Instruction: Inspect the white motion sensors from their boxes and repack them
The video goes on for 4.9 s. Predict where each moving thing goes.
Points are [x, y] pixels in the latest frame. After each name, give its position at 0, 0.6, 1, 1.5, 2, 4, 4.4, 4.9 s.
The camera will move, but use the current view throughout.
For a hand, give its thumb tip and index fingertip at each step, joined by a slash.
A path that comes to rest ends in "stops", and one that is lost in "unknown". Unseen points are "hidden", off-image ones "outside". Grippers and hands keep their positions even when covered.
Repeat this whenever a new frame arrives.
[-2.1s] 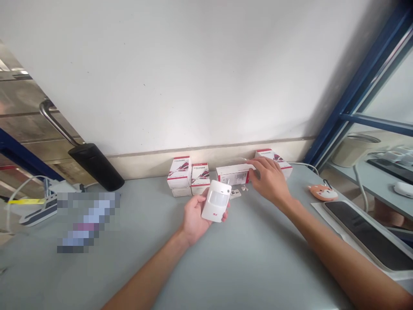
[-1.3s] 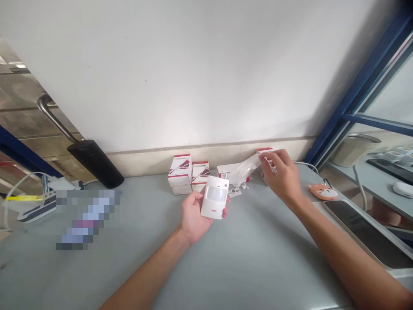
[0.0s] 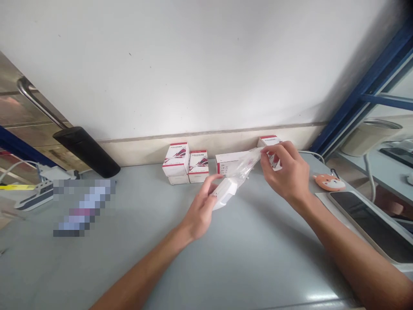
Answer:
white motion sensor: [223, 193] [215, 190] [216, 193] [215, 191] [221, 188] [222, 189] [217, 187] [222, 187]
clear plastic bag: [243, 168] [224, 160] [226, 164] [219, 160] [220, 158] [222, 187] [216, 184] [221, 186]
left hand: [216, 195]/[223, 179] [208, 187]/[216, 173] [215, 185]/[217, 179] [213, 178]/[217, 179] [212, 181]/[220, 172] [227, 195]/[222, 178] [212, 178]/[203, 167] [215, 189]/[207, 169]
right hand: [265, 156]/[263, 154] [237, 180]/[234, 175] [231, 187]/[225, 185] [231, 187]/[228, 184] [232, 181]/[231, 178] [231, 204]/[236, 202] [225, 189]/[218, 192] [229, 188]/[227, 197]

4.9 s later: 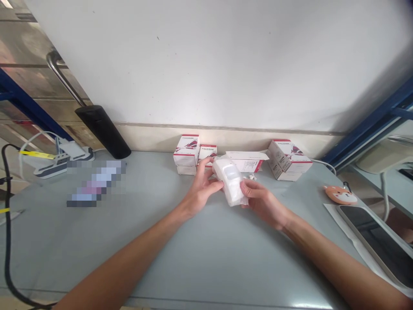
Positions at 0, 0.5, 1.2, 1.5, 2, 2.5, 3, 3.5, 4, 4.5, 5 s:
white motion sensor: [230, 182] [230, 179] [224, 173] [232, 184] [228, 192] [232, 188] [229, 192] [234, 174] [230, 179] [240, 170] [223, 183]
clear plastic bag: [230, 180] [229, 177] [225, 172] [234, 183] [232, 189] [234, 187] [230, 191] [236, 173] [232, 179] [241, 169] [223, 180]
left hand: [224, 182]/[217, 162] [222, 178]/[217, 161] [223, 172]/[224, 166] [236, 192]/[223, 157] [226, 203]/[238, 176] [228, 198]/[235, 173] [236, 186]/[236, 180] [233, 184]/[226, 161] [213, 164]/[221, 187] [222, 170]/[216, 192] [212, 161]/[221, 174]
right hand: [238, 183]/[234, 192] [238, 181]/[229, 187] [245, 175]/[241, 171] [250, 177]/[245, 180] [257, 172]/[254, 164] [245, 176]/[246, 184] [247, 180]/[250, 186] [258, 162]/[259, 175] [254, 170]/[255, 178] [263, 166]/[261, 174] [230, 210]/[233, 169]

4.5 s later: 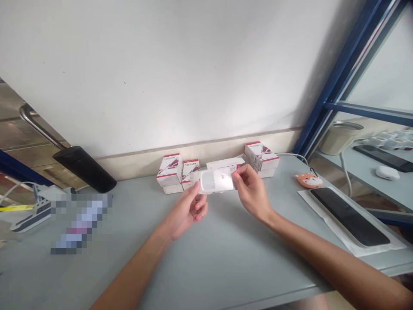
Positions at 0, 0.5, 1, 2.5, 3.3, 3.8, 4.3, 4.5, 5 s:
white motion sensor: [216, 181] [204, 196] [244, 148] [212, 196] [214, 200] [213, 199] hidden hidden hidden
clear plastic bag: [217, 180] [204, 193] [246, 144] [212, 195] [214, 199] [213, 198] hidden hidden hidden
red and white detector box: [225, 165] [225, 165] [225, 169] [215, 205] stops
white mounting bracket: hidden hidden [227, 188] hidden hidden hidden [201, 204] [204, 201] [210, 201]
left hand: [201, 185]/[198, 206] [192, 178]/[204, 187] [225, 164]/[222, 159] [210, 213]/[207, 198] [214, 211]/[203, 194] [215, 213]/[201, 199] [216, 216]/[199, 191] [216, 216]/[199, 193] [211, 212]/[202, 191]
right hand: [234, 173]/[236, 180] [211, 220]/[209, 182] [240, 166]/[247, 143] [228, 198]/[221, 195] [236, 184]/[228, 177] [230, 191]/[224, 189] [219, 204]/[210, 210] [216, 195]/[210, 201] [228, 177]/[220, 179]

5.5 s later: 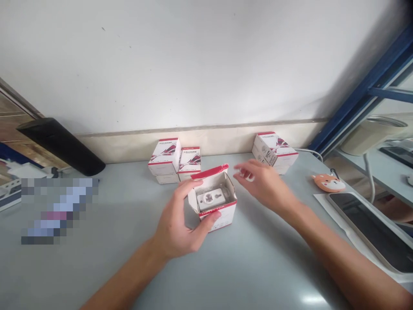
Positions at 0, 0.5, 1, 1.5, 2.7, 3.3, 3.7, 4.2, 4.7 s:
red and white detector box: [215, 203] [212, 210] [205, 203] [209, 200] [211, 215] [211, 217] [205, 200] [196, 167] [184, 152]
white mounting bracket: [211, 199] [215, 208] [205, 195] [206, 190] [202, 203] hidden hidden hidden hidden
left hand: [211, 211]/[201, 183] [221, 217]/[214, 189] [208, 206]/[198, 177] [206, 202]/[189, 177] [213, 210]/[219, 194] [206, 206]/[199, 186] [184, 187]/[186, 183] [158, 164]/[150, 152] [160, 166]/[153, 152]
right hand: [240, 175]/[235, 170] [250, 199]/[225, 199] [238, 202]/[208, 185] [230, 188]/[226, 173] [226, 198]/[218, 183] [228, 195]/[218, 197] [209, 219]/[210, 173] [206, 184]/[202, 164] [180, 171]/[175, 157]

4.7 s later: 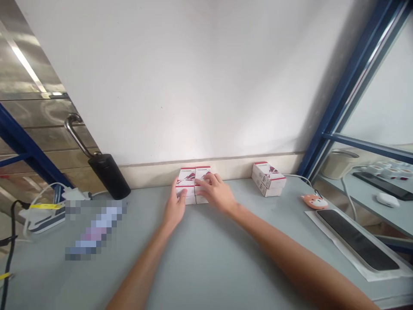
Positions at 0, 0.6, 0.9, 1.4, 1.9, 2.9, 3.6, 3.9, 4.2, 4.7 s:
red and white detector box: [261, 172] [255, 172] [234, 200] [237, 204] [226, 206] [228, 201] [234, 201] [229, 202] [232, 208] [229, 203]
white mounting bracket: hidden hidden hidden hidden hidden [226, 212] [228, 205] [227, 205] [233, 211] [230, 204]
left hand: [185, 188]/[177, 178] [201, 196]/[199, 184] [217, 203]/[212, 187] [197, 189]/[205, 187] [222, 206]/[214, 187] [214, 206]/[224, 203] [236, 213]/[222, 196] [236, 213]/[223, 196] [243, 220]/[230, 200] [237, 214]/[225, 196]
right hand: [200, 192]/[196, 181] [258, 175]/[258, 170] [242, 192]/[234, 205] [244, 190]/[235, 208] [237, 209]/[237, 190] [251, 204]/[238, 199] [244, 197]/[232, 187] [241, 204]/[233, 197] [240, 208]/[241, 210] [240, 203]/[236, 201]

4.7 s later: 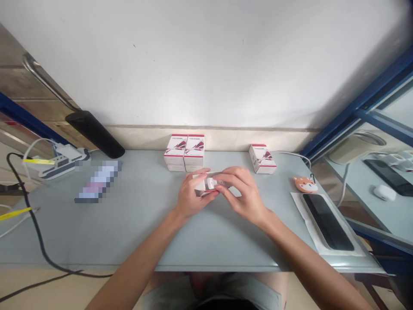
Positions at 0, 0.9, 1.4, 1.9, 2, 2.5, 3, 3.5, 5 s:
red and white detector box: [206, 187] [209, 185] [206, 181] [205, 180] [204, 180] [203, 180] [207, 180] [210, 181] [220, 182]
white mounting bracket: [211, 183] [238, 172] hidden hidden hidden hidden [232, 175] stops
small white mounting piece: hidden hidden hidden [217, 178] [216, 178] [215, 175] [242, 170] hidden hidden
white motion sensor in plastic bag: hidden [208, 183] hidden hidden hidden hidden [207, 179] [213, 178] [229, 177]
left hand: [217, 193]/[206, 177] [211, 189]/[201, 177] [211, 188]/[212, 185] [209, 185]/[206, 180] [208, 185]/[206, 179] [209, 185]/[207, 180] [209, 188]/[201, 176] [213, 192]/[209, 174] [216, 191]/[218, 173]
right hand: [220, 186]/[215, 183] [235, 170]/[235, 173] [220, 193]/[216, 188] [228, 181]/[221, 183] [229, 180]/[222, 181] [226, 183]/[216, 181] [242, 169]/[240, 169] [232, 173]/[226, 171] [233, 169]/[232, 172]

